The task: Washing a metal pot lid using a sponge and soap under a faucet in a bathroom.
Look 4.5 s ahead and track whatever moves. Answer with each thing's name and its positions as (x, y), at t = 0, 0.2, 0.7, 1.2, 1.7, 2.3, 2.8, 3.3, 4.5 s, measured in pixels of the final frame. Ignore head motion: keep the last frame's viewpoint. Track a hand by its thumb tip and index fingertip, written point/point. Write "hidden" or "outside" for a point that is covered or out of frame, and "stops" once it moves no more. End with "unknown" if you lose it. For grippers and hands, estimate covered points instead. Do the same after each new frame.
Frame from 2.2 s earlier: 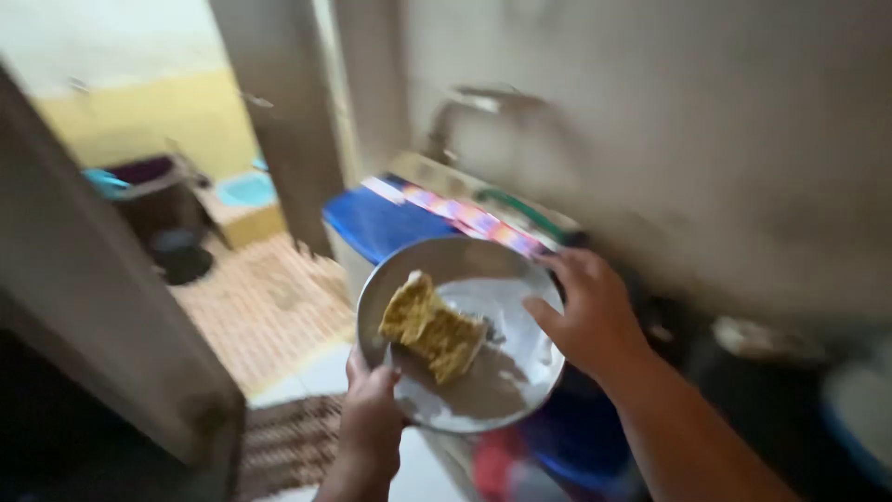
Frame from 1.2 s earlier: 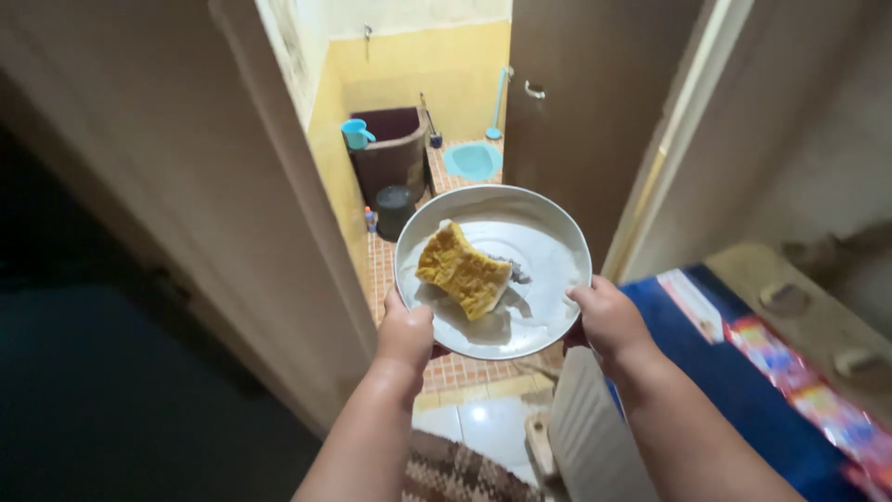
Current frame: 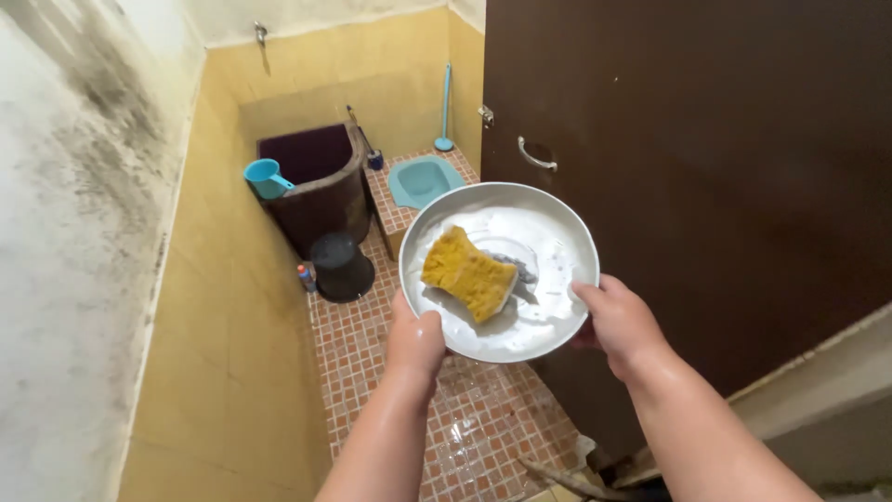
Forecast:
round metal pot lid: (499, 272) (482, 229) (448, 188) (431, 99) (488, 65) (562, 105) (601, 171) (626, 199) (652, 253)
yellow sponge: (468, 273) (455, 231) (426, 188) (410, 99) (471, 62) (552, 98) (594, 161) (620, 187) (647, 222)
gray steel wool scrubber: (520, 273) (502, 228) (464, 192) (447, 100) (501, 68) (571, 111) (610, 178) (635, 206) hidden
metal faucet handle: hidden hidden hidden hidden hidden (689, 86) (709, 94) (731, 102) (742, 152)
brown door with a stained pale back: (683, 195) (683, 195) (683, 195) (683, 195) (663, 207) (658, 282) (784, 275) stops
left hand: (436, 315)/(420, 276) (425, 265)/(411, 235) (398, 214)/(391, 191) (386, 124)/(378, 104) (443, 76)/(442, 61) (521, 97)/(533, 90) (564, 152)/(578, 147) (589, 177)/(604, 173) (616, 224)/(636, 217)
right hand: (578, 275)/(567, 273) (552, 238)/(545, 239) (532, 181)/(514, 192) (504, 149)/(503, 154) (579, 162)/(603, 165) (610, 172)/(622, 186) (701, 63)/(737, 64) (736, 99)/(750, 109) (636, 219)/(671, 223)

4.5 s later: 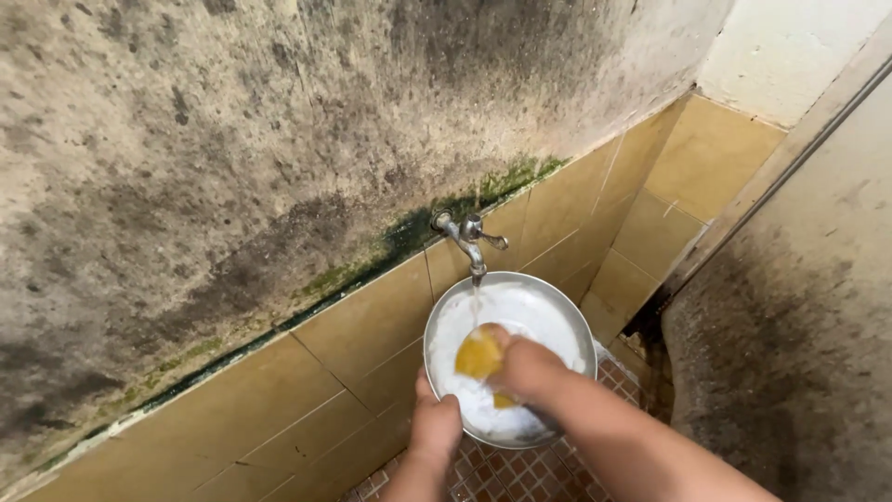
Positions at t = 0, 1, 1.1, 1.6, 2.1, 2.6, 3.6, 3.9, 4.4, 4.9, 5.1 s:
round metal pot lid: (510, 358) (518, 367) (514, 365) (528, 364) (569, 349) (591, 335) (509, 340) (497, 333) (519, 352) (526, 345) (530, 345)
yellow sponge: (484, 363) (515, 312) (512, 317) (470, 332) (515, 305) (526, 304) (524, 359) (510, 384) (544, 344) (582, 299) (562, 322)
left hand: (450, 399)/(427, 360) (468, 392)/(437, 342) (468, 389)/(437, 340) (467, 391)/(437, 346) (504, 376)/(482, 328) (522, 338)/(499, 300) (474, 387)/(476, 327) (507, 402)/(475, 321) (459, 333)/(456, 321) (459, 365)/(467, 364) (468, 366)/(469, 359)
right hand: (487, 382)/(480, 327) (524, 329)/(518, 293) (517, 322)/(514, 293) (461, 356)/(463, 316) (529, 310)/(533, 295) (533, 322)/(537, 296) (526, 301)/(508, 316) (484, 332)/(472, 338) (504, 440)/(505, 423) (564, 322)/(568, 304) (546, 328)/(552, 285)

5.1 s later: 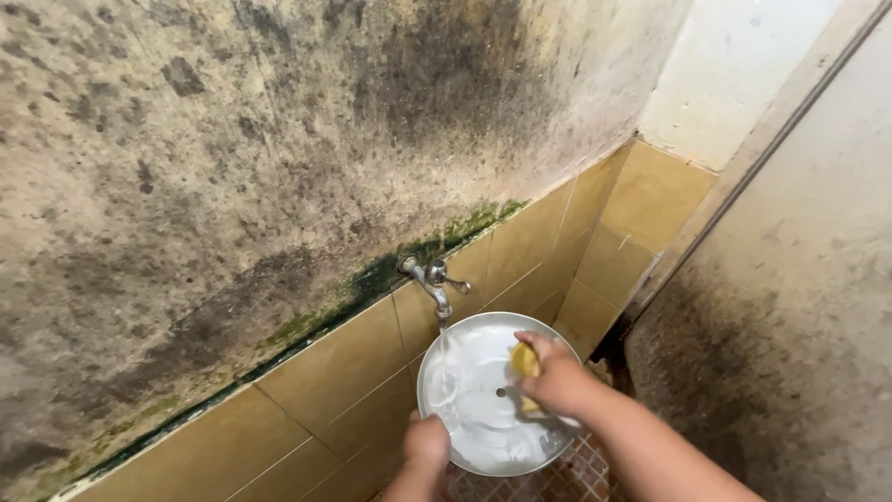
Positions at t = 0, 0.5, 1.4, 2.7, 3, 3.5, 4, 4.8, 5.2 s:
round metal pot lid: (499, 393) (498, 398) (526, 396) (516, 411) (527, 419) (520, 433) (519, 424) (510, 405) (509, 400)
yellow sponge: (527, 374) (463, 394) (479, 387) (505, 383) (489, 365) (491, 391) (491, 376) (525, 371) (539, 369)
gray steel wool scrubber: hidden (483, 366) (495, 361) (538, 373) (556, 366) (555, 397) (562, 383) (526, 356) (507, 375)
left hand: (437, 416)/(438, 408) (427, 417)/(427, 413) (447, 393)/(449, 390) (435, 412)/(440, 411) (446, 414)/(445, 410) (440, 428)/(446, 428) (439, 422)/(444, 426) (443, 402)/(445, 402) (454, 396)/(449, 368)
right hand: (511, 379)/(518, 336) (480, 384)/(470, 354) (486, 321)/(480, 342) (495, 371)/(501, 369) (482, 381)/(497, 370) (471, 376)/(474, 375) (484, 369)/(480, 348) (518, 382)/(550, 355) (530, 385)/(537, 356)

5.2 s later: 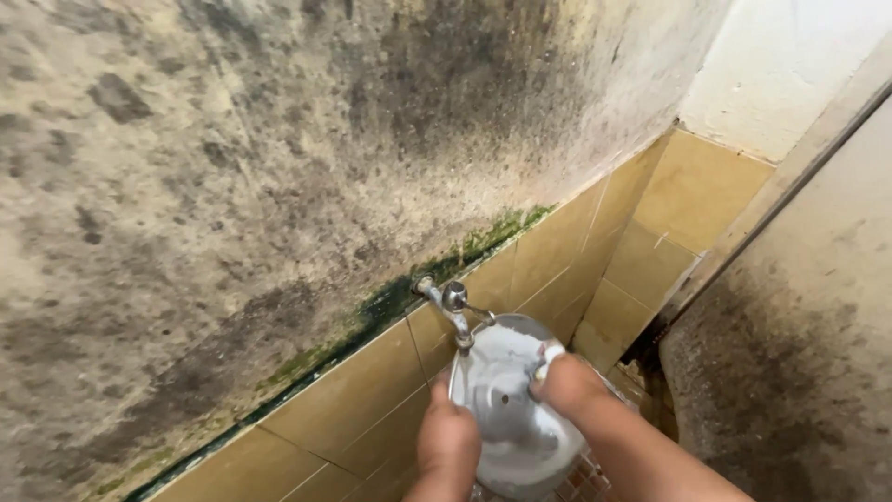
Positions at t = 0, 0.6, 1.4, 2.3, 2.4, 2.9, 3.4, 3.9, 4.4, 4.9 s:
round metal pot lid: (513, 404) (473, 402) (508, 410) (493, 439) (485, 453) (424, 493) (456, 474) (541, 418) (508, 458) (481, 453)
yellow sponge: (544, 368) (499, 421) (530, 428) outside outside outside (569, 491) (664, 493) (615, 429) (581, 422)
gray steel wool scrubber: (509, 379) (477, 416) hidden (593, 498) (580, 499) (562, 487) (546, 477) (633, 470) (610, 404) (572, 394)
left hand: (454, 403)/(447, 372) (438, 440)/(454, 392) (475, 437)/(496, 389) (397, 425)/(433, 434) (384, 439)/(418, 451) outside outside/(376, 489) (452, 392)/(463, 396) (436, 481)/(448, 456) (434, 479)/(416, 423)
right hand: (534, 386)/(541, 355) (474, 373)/(473, 394) (528, 373)/(512, 385) (582, 457)/(576, 464) (572, 448)/(573, 483) (497, 479)/(503, 476) (531, 465)/(535, 447) (632, 444)/(627, 436) (611, 449)/(601, 425) (557, 411)/(564, 391)

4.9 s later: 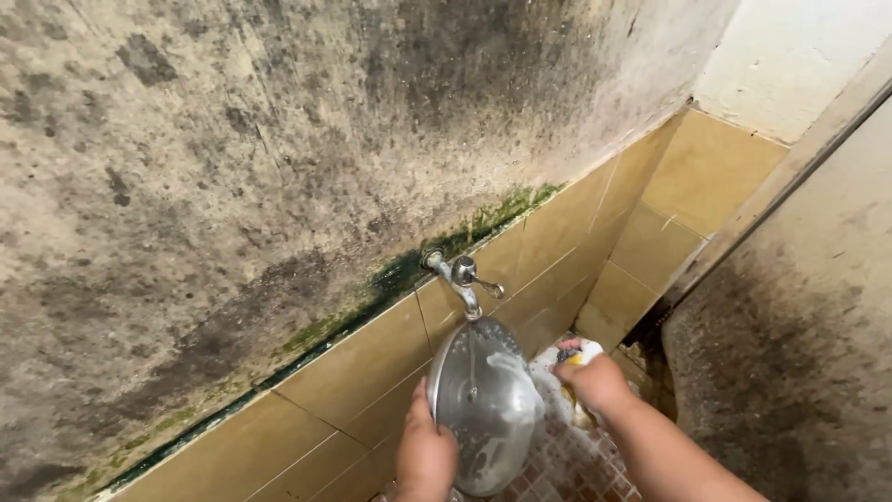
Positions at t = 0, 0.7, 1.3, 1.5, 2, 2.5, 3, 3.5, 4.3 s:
round metal pot lid: (482, 404) (513, 423) (491, 356) (469, 370) (485, 415) (521, 385) (498, 384) (520, 414) (536, 406)
yellow sponge: (576, 379) (582, 386) (633, 372) (622, 375) (598, 382) (609, 358) (544, 369) (514, 373) (494, 379)
gray steel wool scrubber: (567, 354) (578, 351) (648, 337) (639, 340) (612, 344) (618, 315) (527, 342) (508, 386) (514, 348)
left hand: (438, 428)/(421, 378) (451, 439)/(442, 416) (430, 377)/(425, 366) (421, 372)/(412, 358) (424, 410)/(414, 393) (454, 400)/(467, 400) (433, 393)/(434, 389) (455, 422)/(465, 421) (458, 414)/(474, 410)
right hand: (553, 369)/(560, 352) (562, 362)/(568, 349) (630, 335)/(646, 322) (619, 340)/(633, 326) (592, 345)/(603, 331) (604, 320)/(615, 295) (529, 370)/(531, 329) (485, 361)/(487, 360) (512, 323)/(501, 334)

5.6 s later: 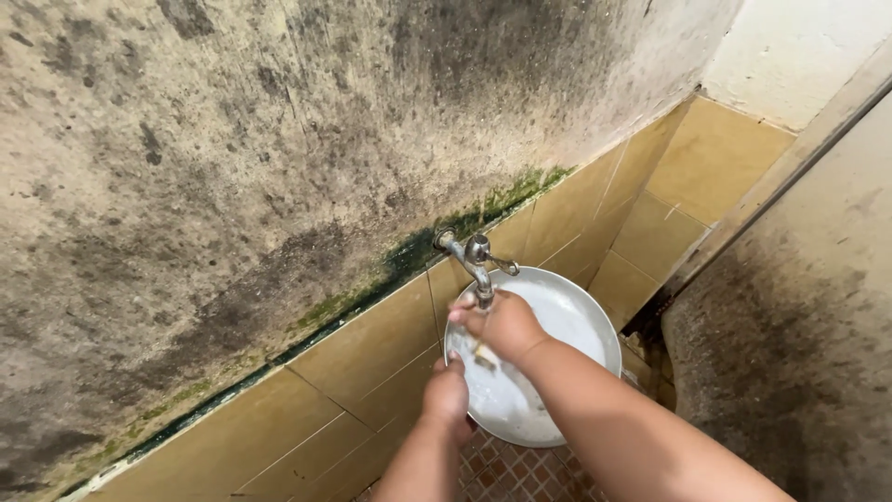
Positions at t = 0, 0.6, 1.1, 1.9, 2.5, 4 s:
round metal pot lid: (532, 357) (523, 347) (519, 340) (526, 338) (522, 340) (542, 351)
yellow sponge: (481, 349) (463, 324) (455, 313) (469, 289) (470, 314) (485, 340)
left hand: (454, 353)/(468, 352) (444, 344)/(454, 340) (438, 341)/(449, 337) (444, 339)/(457, 339) (442, 345)/(457, 342) (458, 347)/(472, 346)
right hand: (453, 317)/(458, 310) (459, 336)/(475, 295) (455, 315)/(450, 313) (449, 304)/(461, 323) (461, 309)/(455, 283) (524, 313)/(516, 302)

